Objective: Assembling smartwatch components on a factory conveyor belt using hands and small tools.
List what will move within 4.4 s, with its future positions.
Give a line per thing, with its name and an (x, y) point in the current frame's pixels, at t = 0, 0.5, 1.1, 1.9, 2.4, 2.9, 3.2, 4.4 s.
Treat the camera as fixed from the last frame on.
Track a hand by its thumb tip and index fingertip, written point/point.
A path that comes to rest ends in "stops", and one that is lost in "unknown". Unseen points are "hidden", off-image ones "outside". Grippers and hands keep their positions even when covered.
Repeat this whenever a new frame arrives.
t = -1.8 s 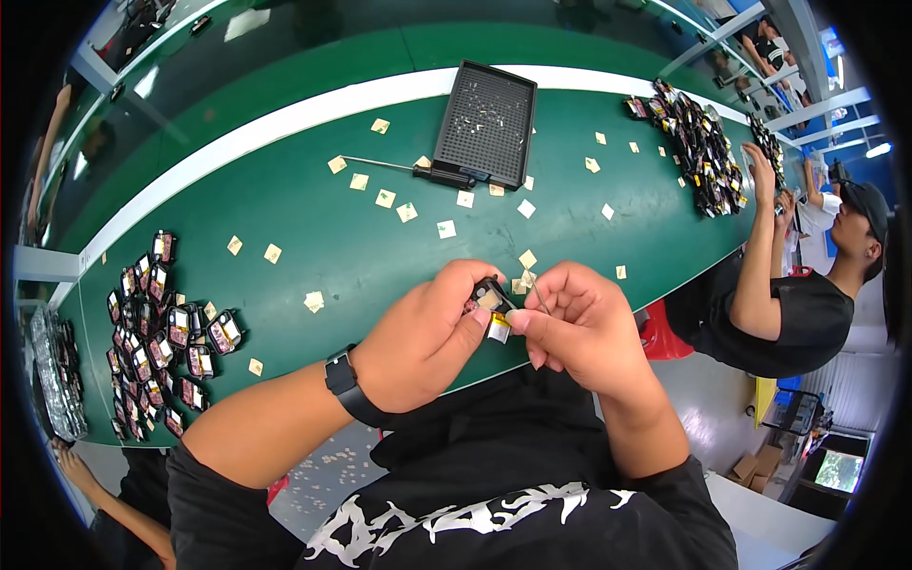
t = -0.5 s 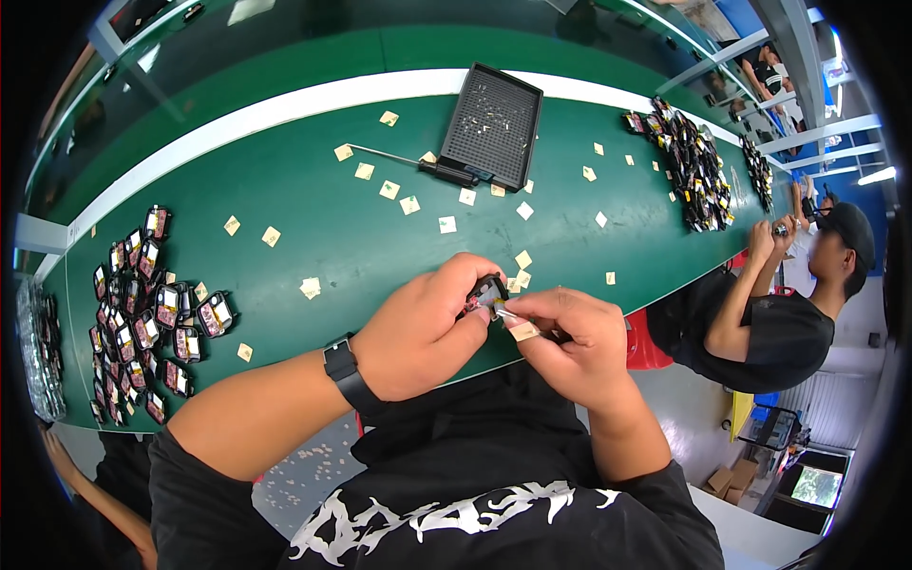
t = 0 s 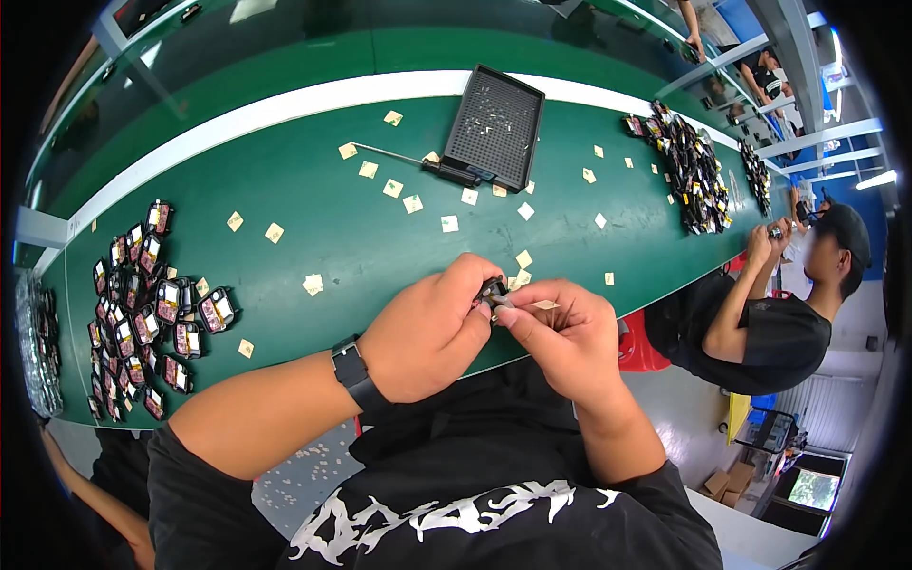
black smartwatch case with battery: (490, 295) (493, 294) (478, 302) (490, 306) (232, 300) hidden hidden hidden
metal tweezers: (549, 316) (542, 297) (528, 298) (683, 223) (680, 226) (677, 229) (675, 230) (578, 359)
tan adhesive backing square: (544, 305) (541, 288) (625, 246) (678, 217) (676, 221) (674, 225) (672, 227) (565, 348)
left hand: (478, 308)/(493, 281) (478, 319)/(492, 281) (472, 324)/(488, 290) (464, 330)/(522, 264) (239, 305)/(224, 280) (110, 276)/(105, 267) (103, 271)/(98, 277) (450, 293)/(449, 243)
right hand: (507, 316)/(507, 303) (501, 308)/(502, 300) (484, 307)/(490, 300) (688, 228)/(691, 207) (693, 228)/(697, 213) (691, 236)/(687, 218) (684, 236)/(687, 221) (593, 316)/(593, 318)

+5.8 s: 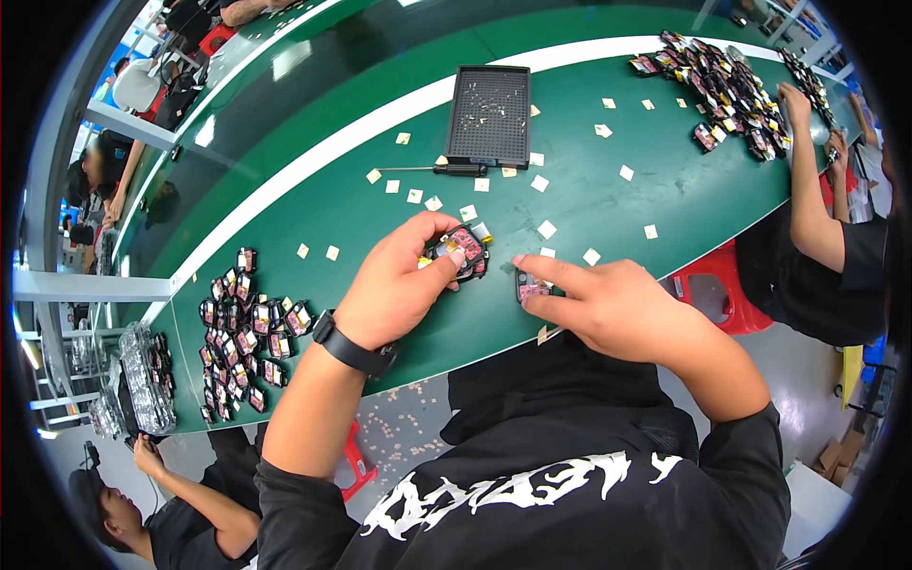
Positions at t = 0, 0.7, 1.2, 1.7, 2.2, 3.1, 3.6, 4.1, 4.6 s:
metal tweezers: (553, 332) (483, 254) (565, 205) (506, 285) (501, 299) (493, 324) (489, 294) (491, 272) (496, 294)
black smartwatch case with battery: (456, 251) (436, 265) (430, 263) (433, 302) (435, 275) (440, 291) (445, 291) stops
black smartwatch case with battery: hidden (467, 243) (540, 212) (524, 220) stops
tan adhesive backing square: hidden hidden hidden (426, 291) hidden hidden (469, 288) (482, 262) (488, 273)
left hand: (462, 256)/(463, 238) (461, 283)/(456, 242) (446, 283)/(442, 241) (439, 335)/(427, 221) (438, 301)/(459, 264) (444, 310)/(441, 317) (444, 318)/(457, 320) (443, 313)/(459, 322) (438, 311)/(454, 315)
right hand: (569, 318)/(542, 301) (491, 263)/(463, 227) (553, 233)/(551, 191) (479, 299)/(482, 266) (457, 289)/(457, 275) (461, 316)/(481, 302) (476, 315)/(493, 297) (468, 292)/(467, 269) (464, 309)/(470, 296)

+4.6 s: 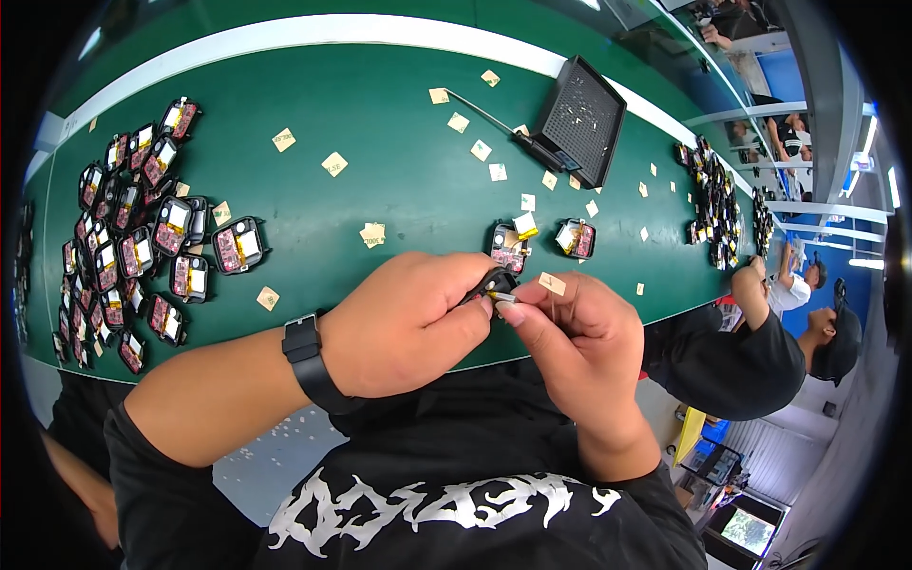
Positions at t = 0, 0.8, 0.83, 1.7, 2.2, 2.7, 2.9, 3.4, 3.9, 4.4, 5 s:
metal tweezers: (554, 309) (578, 281) (578, 285) (569, 355) (546, 396) (554, 363) (535, 344) (515, 360) (513, 364) (545, 356) (519, 369)
black smartwatch case with battery: (493, 286) (488, 295) (490, 292) (491, 312) (497, 323) (499, 323) (500, 324) (502, 332) stops
tan adhesive backing square: (551, 284) (571, 264) (570, 264) (543, 357) (526, 394) hidden hidden hidden hidden hidden hidden
left hand: (477, 305)/(485, 313) (495, 315)/(491, 309) (494, 310)/(489, 302) (481, 332)/(502, 301) (472, 341)/(505, 312) (471, 345)/(507, 313) (467, 344)/(507, 313) (459, 349)/(512, 318) (467, 354)/(508, 325) (485, 349)/(505, 324) (453, 355)/(506, 317)
right hand: (506, 311)/(513, 298) (512, 293)/(516, 279) (516, 294)/(518, 278) (537, 375)/(574, 350) (534, 412)/(573, 371) (564, 358)/(569, 336) (568, 346)/(567, 321) (547, 359)/(549, 338) (545, 368)/(544, 345) (572, 362)/(578, 333) (545, 386)/(547, 344)

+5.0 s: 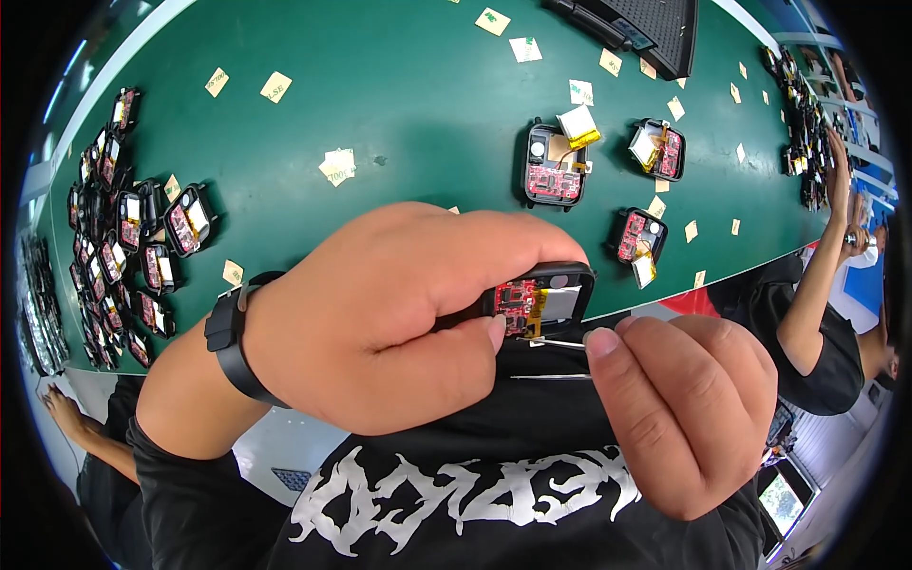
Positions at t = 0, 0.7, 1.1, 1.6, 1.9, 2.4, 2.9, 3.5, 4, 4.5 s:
metal tweezers: (567, 359) (553, 355) (580, 345) (554, 354) (553, 360) (554, 363) (589, 370) (551, 361) (546, 367) (701, 297)
black smartwatch case with battery: (540, 302) (539, 309) (543, 313) (541, 318) (539, 320) (536, 323) (541, 317) (544, 320) (547, 329) (532, 320)
left hand: (467, 338)/(554, 273) (461, 335)/(561, 279) (459, 338)/(572, 285) (451, 342)/(563, 287) (450, 347)/(562, 288) (462, 352)/(564, 281) (460, 334)/(565, 293) (458, 336)/(565, 295) (453, 343)/(565, 302) (473, 344)/(553, 295)
right hand: (605, 380)/(613, 330) (597, 375)/(598, 328) (614, 372)/(625, 313) (595, 370)/(595, 327) (591, 368)/(593, 332) (592, 362)/(596, 326) (619, 389)/(634, 337) (588, 388)/(594, 331) (597, 387)/(594, 342) (664, 301)/(700, 254)

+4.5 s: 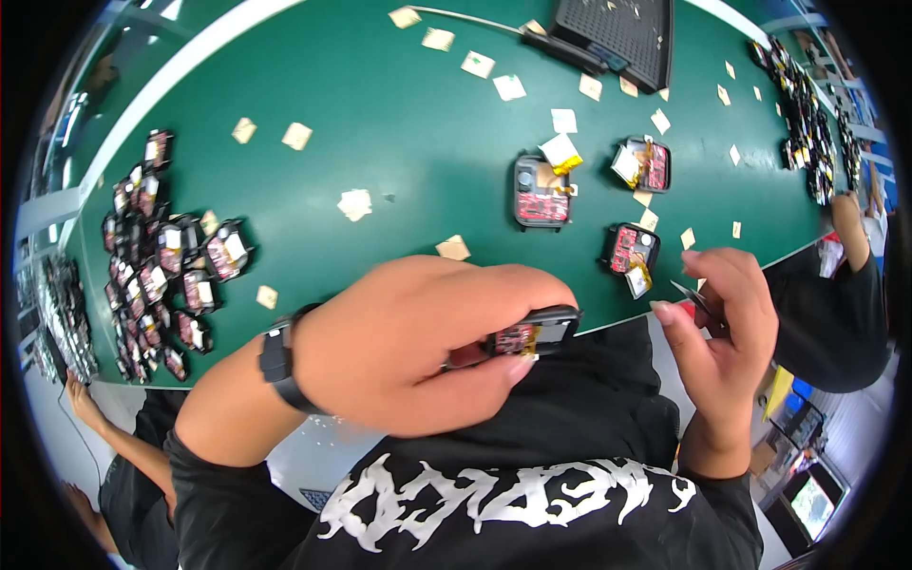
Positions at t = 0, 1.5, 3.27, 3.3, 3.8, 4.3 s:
metal tweezers: (698, 302) (602, 347) (580, 278) (582, 280) (641, 252) (621, 224)
black smartwatch case with battery: (630, 251) (565, 311) (521, 215) (521, 212) (521, 214) (524, 208)
tan adhesive backing square: hidden hidden (537, 290) (537, 290) (646, 250) (628, 191)
left hand: (482, 354)/(552, 309) (547, 371)/(589, 279) (518, 232)/(540, 183) (517, 231)/(537, 185) (513, 227)/(533, 188) (506, 242)/(529, 184)
right hand: (664, 309)/(693, 262) (571, 351)/(598, 303) (539, 274)/(554, 222) (540, 269)/(549, 225) (562, 247)/(570, 235) (544, 221)/(547, 211)

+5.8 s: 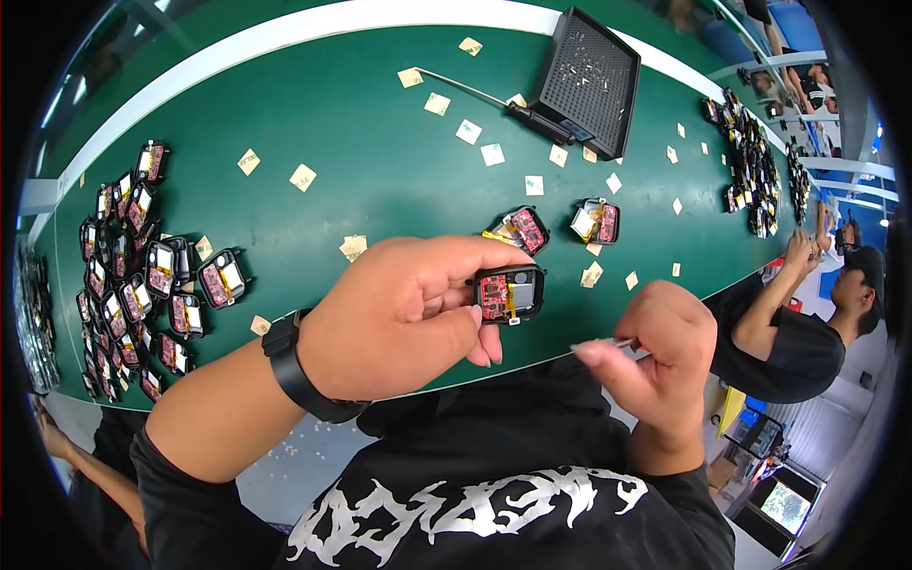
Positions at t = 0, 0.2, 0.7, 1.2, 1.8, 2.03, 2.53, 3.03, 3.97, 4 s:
metal tweezers: (613, 345) (595, 364) (589, 380) (565, 342) (531, 334) (528, 340) (522, 337) (632, 313) (508, 298) (503, 298)
black smartwatch case with battery: (509, 294) (512, 301) (514, 313) (513, 305) (520, 305) (517, 310) (515, 310) (493, 308) (406, 467) (400, 456)
black smartwatch case with battery: (522, 231) (522, 231) (522, 231) (522, 231) (522, 231) (522, 231) (522, 231) (522, 231) (496, 289) (493, 288)
left hand: (472, 313)/(530, 264) (466, 325)/(531, 277) (459, 328)/(537, 287) (462, 319)/(531, 276) (487, 307)/(536, 270) (485, 307)/(534, 274) (485, 312)/(530, 275) (481, 325)/(506, 273) (363, 488)/(376, 425) (361, 480)/(375, 414)
right hand: (565, 354)/(631, 348) (546, 376)/(631, 365) (539, 398)/(617, 375) (576, 352)/(585, 325) (566, 351)/(565, 321) (567, 355)/(563, 326) (565, 360)/(560, 330) (607, 310)/(620, 290) (518, 292)/(524, 266) (518, 292)/(524, 266)

